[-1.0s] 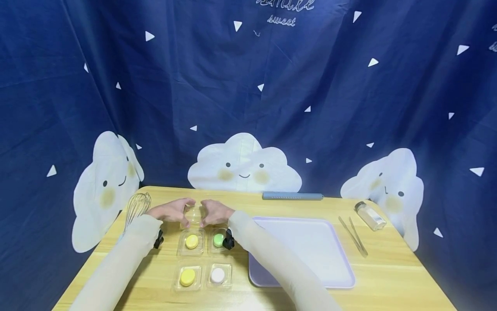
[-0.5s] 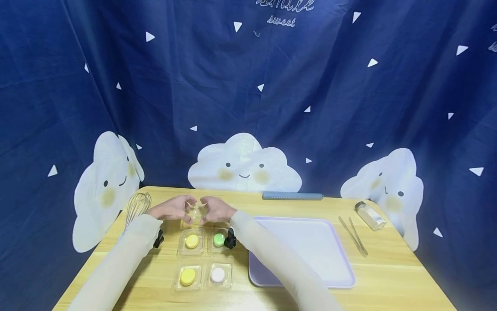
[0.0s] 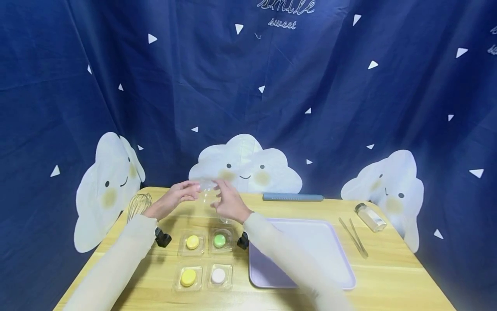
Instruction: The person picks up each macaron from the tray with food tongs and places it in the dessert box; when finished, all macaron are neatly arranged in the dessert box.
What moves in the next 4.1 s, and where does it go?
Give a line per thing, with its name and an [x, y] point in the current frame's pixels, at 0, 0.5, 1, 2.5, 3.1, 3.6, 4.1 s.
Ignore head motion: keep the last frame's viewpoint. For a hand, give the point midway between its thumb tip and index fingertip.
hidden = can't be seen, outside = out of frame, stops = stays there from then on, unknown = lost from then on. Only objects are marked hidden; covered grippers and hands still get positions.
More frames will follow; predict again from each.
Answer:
clear plastic dome lid: [206, 192] [203, 192] [202, 195] [205, 225] [194, 255] [188, 271] [187, 273]
left hand: [196, 188] [201, 192] [202, 197] [203, 224] [189, 255] [188, 273] [187, 276]
right hand: [209, 193] [214, 193] [214, 196] [207, 225] [195, 255] [191, 273] [188, 277]

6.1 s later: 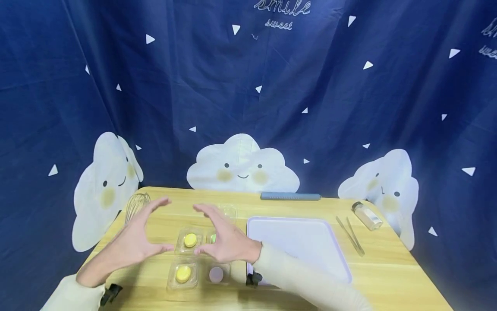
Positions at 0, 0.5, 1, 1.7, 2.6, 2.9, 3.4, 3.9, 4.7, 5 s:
clear plastic dome lid: [226, 213] [226, 213] [226, 213] [226, 213] [225, 214] [226, 213] [226, 210] [229, 189] [218, 193] [220, 187]
left hand: [171, 222] [174, 167] [197, 167] [215, 197] [220, 213] [219, 215] [218, 212] [218, 184] [215, 196] [213, 188]
right hand: [191, 229] [215, 175] [232, 169] [233, 195] [228, 215] [227, 214] [226, 212] [233, 192] [224, 197] [222, 192]

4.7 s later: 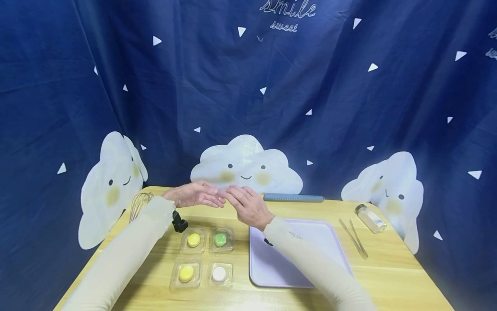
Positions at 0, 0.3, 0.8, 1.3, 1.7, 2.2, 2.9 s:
clear plastic dome lid: [223, 193] [224, 187] [226, 197] [230, 207] [228, 231] [222, 265] [221, 271]
left hand: [219, 196] [217, 188] [220, 197] [223, 210] [222, 232] [218, 266] [216, 278]
right hand: [228, 197] [226, 192] [231, 194] [232, 209] [230, 232] [223, 266] [223, 274]

